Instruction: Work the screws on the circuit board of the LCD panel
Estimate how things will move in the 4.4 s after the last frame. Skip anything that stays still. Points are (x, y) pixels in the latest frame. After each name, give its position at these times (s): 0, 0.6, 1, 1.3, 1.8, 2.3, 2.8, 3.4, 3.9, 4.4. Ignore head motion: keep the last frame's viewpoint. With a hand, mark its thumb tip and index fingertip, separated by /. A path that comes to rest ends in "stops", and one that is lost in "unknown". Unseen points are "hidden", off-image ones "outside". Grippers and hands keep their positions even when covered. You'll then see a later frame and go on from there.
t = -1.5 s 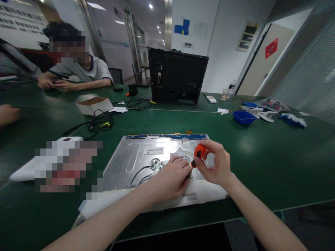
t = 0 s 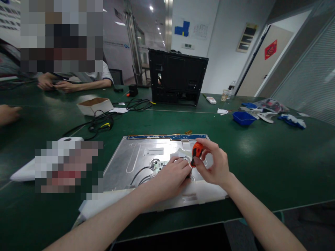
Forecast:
orange and black screwdriver: (196, 155) (196, 154) (197, 154) (196, 156) (198, 156) (200, 156) (214, 143) (210, 172) (231, 159) (248, 155)
silver LCD panel: (157, 170) (157, 170) (157, 170) (157, 170) (157, 170) (157, 170) (157, 170) (166, 167) (211, 163) (232, 161)
green circuit board: (162, 168) (162, 168) (162, 168) (162, 168) (162, 168) (162, 168) (162, 168) (162, 168) (219, 169) (238, 167)
left hand: (189, 176)/(191, 177) (188, 179)/(192, 176) (188, 178)/(191, 177) (188, 178)/(192, 177) (189, 177)/(191, 178) (188, 179)/(190, 179) (159, 162)/(161, 153) (134, 192)/(138, 169) (190, 187)/(185, 166) (223, 185)/(210, 163)
right hand: (196, 158)/(195, 141) (195, 157)/(193, 140) (196, 158)/(195, 141) (195, 158)/(194, 142) (197, 157)/(197, 142) (198, 158)/(200, 141) (211, 146)/(206, 134) (208, 173)/(203, 165) (225, 157)/(225, 159) (242, 155)/(244, 159)

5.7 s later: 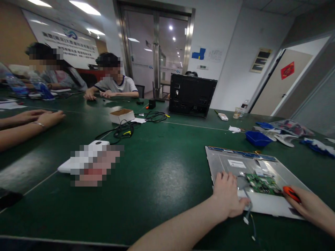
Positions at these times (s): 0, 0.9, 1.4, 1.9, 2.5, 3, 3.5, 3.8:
orange and black screwdriver: (293, 195) (277, 178) (269, 169) (286, 184) (282, 183) (263, 172) (266, 170) (259, 171)
silver LCD panel: (255, 178) (260, 178) (269, 176) (270, 176) (270, 176) (270, 176) (270, 176) (282, 178)
green circuit board: (263, 184) (267, 183) (276, 183) (272, 180) (272, 180) (281, 181) (290, 182) (297, 183)
left hand: (250, 197)/(235, 176) (256, 207)/(240, 180) (270, 204)/(254, 181) (271, 204)/(255, 183) (271, 204)/(255, 183) (250, 189)/(234, 172) (254, 195)/(244, 182) (260, 209)/(258, 193)

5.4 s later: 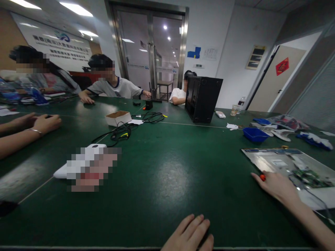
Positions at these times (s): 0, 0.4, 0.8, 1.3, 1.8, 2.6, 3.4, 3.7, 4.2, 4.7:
orange and black screwdriver: (263, 178) (183, 216) (124, 245) (215, 203) (229, 214) (214, 184) (207, 179) (209, 175) (210, 173) (174, 166)
silver LCD panel: (296, 174) (234, 189) (202, 193) (183, 190) (180, 190) stops
green circuit board: (312, 178) (246, 191) (212, 196) (190, 192) (186, 194) stops
left hand: (209, 242)/(211, 236) (199, 187)/(197, 174) (183, 176)/(181, 165) (166, 176)/(170, 162) (164, 174)/(167, 164) (161, 172)/(160, 175) (163, 173)/(163, 173) (162, 174)/(163, 173) (160, 171)/(159, 170) (160, 177)/(159, 177)
right hand: (252, 173)/(262, 183) (179, 214)/(187, 196) outside/(134, 217) (207, 196)/(203, 184) (219, 206)/(217, 195) (211, 183)/(207, 185) (204, 178)/(200, 179) (203, 176)/(202, 179) (205, 175)/(203, 178) (170, 169)/(169, 170)

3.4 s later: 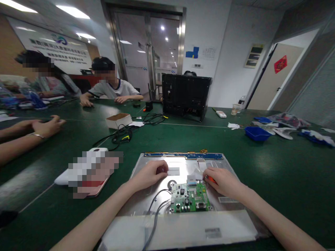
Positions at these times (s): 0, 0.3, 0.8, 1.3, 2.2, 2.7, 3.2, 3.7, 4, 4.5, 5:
orange and black screwdriver: (211, 179) (212, 176) (213, 174) (177, 168) (198, 164) (198, 166) (196, 169) stops
right hand: (208, 179)/(204, 180) (207, 177)/(206, 179) (208, 175)/(207, 179) (173, 170)/(172, 172) (192, 163)/(190, 165) (192, 165)/(190, 167) (190, 168)/(188, 170) stops

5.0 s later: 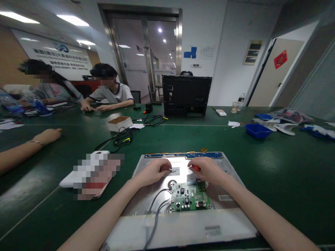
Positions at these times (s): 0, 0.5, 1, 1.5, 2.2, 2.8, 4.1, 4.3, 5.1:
orange and black screwdriver: (197, 168) (213, 184) (217, 196) (210, 169) (224, 201) (220, 199) (224, 144) (211, 154) (213, 166)
green circuit board: (190, 197) (190, 197) (187, 189) (188, 174) (190, 196) (190, 196) (197, 195) stops
left hand: (170, 173)/(170, 173) (164, 180)/(165, 177) (167, 196)/(175, 191) (172, 173)/(166, 187) (169, 207)/(177, 187) (169, 205)/(177, 183) (179, 159)/(181, 158) (178, 151)/(180, 154) (178, 167)/(178, 168)
right hand: (191, 169)/(188, 169) (207, 184)/(199, 180) (209, 192)/(201, 192) (200, 170)/(206, 178) (214, 197)/(205, 191) (208, 205)/(202, 181) (225, 132)/(215, 133) (213, 141)/(207, 149) (216, 151)/(210, 159)

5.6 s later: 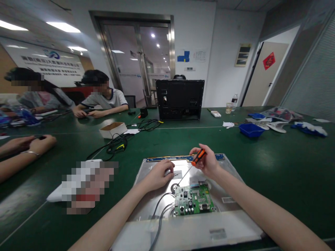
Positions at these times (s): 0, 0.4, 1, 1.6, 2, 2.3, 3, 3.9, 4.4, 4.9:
orange and black screwdriver: (195, 162) (200, 166) (199, 166) (199, 166) (196, 164) (185, 161) (189, 164) (190, 163) (188, 154) (187, 148)
left hand: (172, 174)/(173, 176) (173, 169)/(171, 172) (170, 169)/(172, 172) (177, 178)/(173, 181) (178, 186)/(178, 189) (177, 185)/(178, 186) (177, 188)/(178, 189) stops
right hand: (198, 145)/(193, 154) (204, 149)/(198, 158) (203, 149)/(197, 158) (203, 148)/(198, 158) (201, 146)/(196, 157) (193, 142)/(188, 156) (196, 146)/(191, 159) (197, 145)/(193, 157) (194, 149)/(192, 152) (184, 145)/(185, 146)

